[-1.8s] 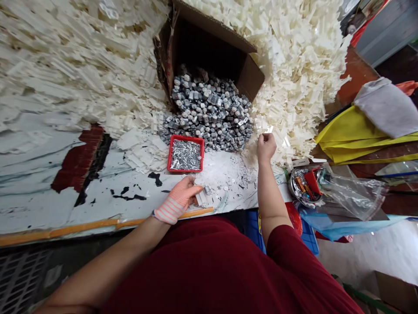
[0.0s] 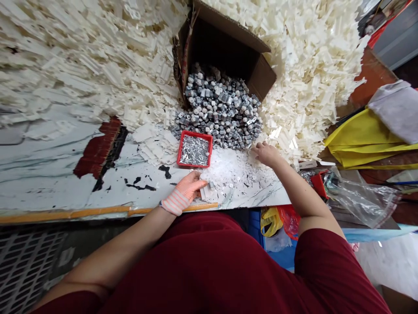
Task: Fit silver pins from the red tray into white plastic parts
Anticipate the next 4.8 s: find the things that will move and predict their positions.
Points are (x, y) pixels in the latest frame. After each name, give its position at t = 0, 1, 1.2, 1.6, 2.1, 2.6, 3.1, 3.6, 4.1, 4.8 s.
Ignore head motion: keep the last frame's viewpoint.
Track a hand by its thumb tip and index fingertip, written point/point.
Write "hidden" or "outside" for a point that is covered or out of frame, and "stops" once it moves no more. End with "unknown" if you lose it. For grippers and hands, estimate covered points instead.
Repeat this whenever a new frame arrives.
white plastic part: (207, 192) (204, 192) (206, 191) (205, 183) (196, 178) (197, 187) hidden hidden hidden hidden
white plastic cover piece: (255, 148) (210, 190) (209, 183) hidden hidden hidden hidden hidden hidden hidden
white plastic part: hidden hidden hidden hidden hidden hidden hidden (143, 168) (177, 171) (188, 175)
left hand: (209, 181)/(204, 178) (208, 187)/(206, 179) (211, 187)/(209, 177) (210, 184)/(207, 176) (196, 180)/(197, 171) (202, 190)/(199, 182) (134, 177)/(138, 171) (144, 172)/(136, 172) (177, 170)/(175, 160) (191, 166)/(187, 164)
right hand: (256, 157)/(253, 152) (211, 192)/(218, 191) (212, 184)/(217, 189) (207, 182)/(214, 187) (197, 193)/(209, 187) (192, 194)/(193, 185) (198, 161)/(199, 159) (195, 151)/(195, 151) (196, 146)/(196, 147) (193, 156)/(196, 150)

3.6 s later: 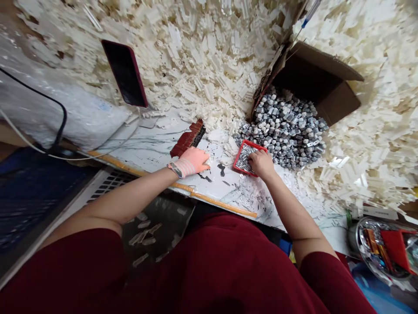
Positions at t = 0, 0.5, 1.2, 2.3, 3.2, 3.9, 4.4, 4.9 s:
white plastic part: (209, 163) (236, 173) (244, 179) (243, 183) (246, 190) (248, 199) (255, 207) (253, 209)
left hand: (209, 167)/(204, 165) (238, 172)/(235, 164) (248, 173)/(244, 170) (246, 175)/(241, 172) (249, 184)/(242, 181) (252, 193)/(243, 189) (260, 202)/(253, 197) (258, 204)/(250, 198)
right hand: (249, 160)/(248, 159) (254, 156)/(252, 157) (254, 165)/(255, 160) (248, 170)/(252, 167) (254, 178)/(254, 176) (262, 207)/(262, 208) (263, 198)/(262, 199) (268, 201)/(264, 200)

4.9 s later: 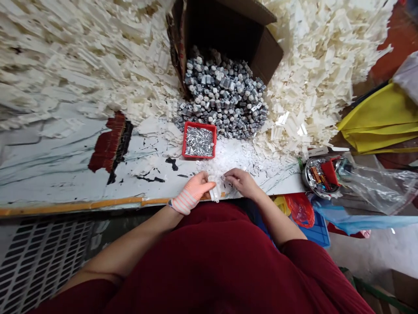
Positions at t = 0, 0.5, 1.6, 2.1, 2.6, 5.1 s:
left hand: (218, 183)/(210, 181) (221, 182)/(214, 179) (221, 180)/(214, 178) (221, 181)/(213, 178) (220, 179)/(214, 177) (219, 173)/(216, 172)
right hand: (230, 176)/(227, 177) (236, 178)/(237, 175) (222, 173)/(221, 175) (222, 173)/(222, 174) (233, 158)/(233, 161) (285, 113)/(287, 117)

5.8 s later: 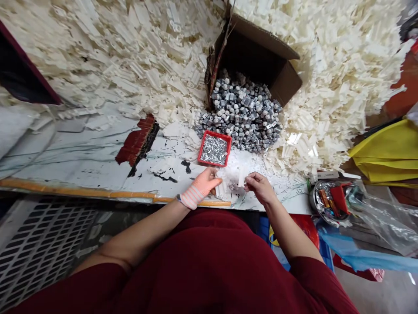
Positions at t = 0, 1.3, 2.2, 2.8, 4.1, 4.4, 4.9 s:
white plastic part: (221, 187) (220, 184) (217, 179) (220, 185) (225, 183) (219, 177) (214, 174)
left hand: (223, 180)/(219, 176) (224, 176)/(220, 173) (220, 174)/(216, 167) (223, 179)/(218, 175) (226, 188)/(227, 178) (223, 179)/(219, 167) (217, 181)/(213, 170)
right hand: (246, 177)/(248, 180) (276, 95)/(275, 93) (241, 169)/(241, 171) (235, 182)/(237, 184) (224, 185)/(228, 185) (218, 191)/(228, 182) (217, 191)/(225, 181)

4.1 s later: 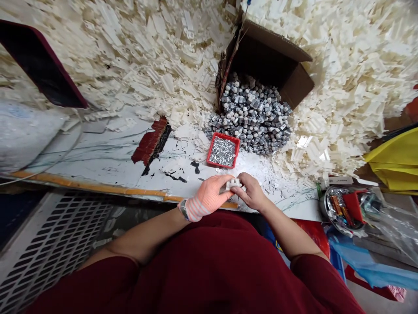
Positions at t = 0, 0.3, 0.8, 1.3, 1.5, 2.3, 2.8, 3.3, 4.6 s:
white plastic part: (233, 185) (227, 179) (223, 176) (223, 186) (204, 192) hidden hidden hidden hidden
white plastic part: hidden hidden hidden hidden hidden (186, 169) (216, 169) (219, 176) (221, 181)
left hand: (233, 190)/(234, 180) (231, 181)/(226, 169) (226, 184)/(222, 172) (226, 190)/(222, 181) (206, 197)/(208, 186) (191, 166)/(189, 161) (219, 162)/(217, 160) (223, 169)/(217, 167) (224, 177)/(219, 174)
right hand: (231, 188)/(235, 187) (226, 193)/(235, 184) (225, 193)/(233, 183) (216, 199)/(222, 191) (206, 209)/(209, 193) (225, 152)/(225, 152) (226, 150)/(228, 152) (225, 162)/(224, 158) (254, 177)/(254, 177)

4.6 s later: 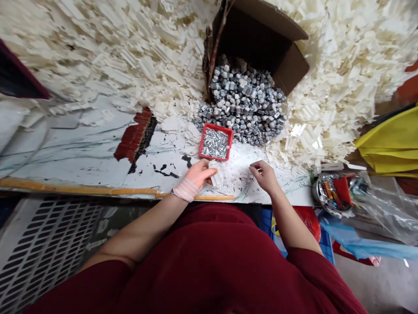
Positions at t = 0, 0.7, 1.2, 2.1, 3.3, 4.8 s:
white plastic part: (216, 174) (229, 184) (231, 186) (234, 192) (235, 191) (231, 184)
left hand: (219, 170)/(213, 168) (232, 179)/(226, 176) (235, 179)/(227, 177) (239, 184)/(231, 181) (237, 188)/(228, 185) (233, 183)/(233, 178)
right hand: (250, 168)/(249, 168) (245, 173)/(243, 176) (236, 173)/(237, 176) (248, 182)/(247, 183) (234, 179)/(237, 183) (233, 177)/(234, 172)

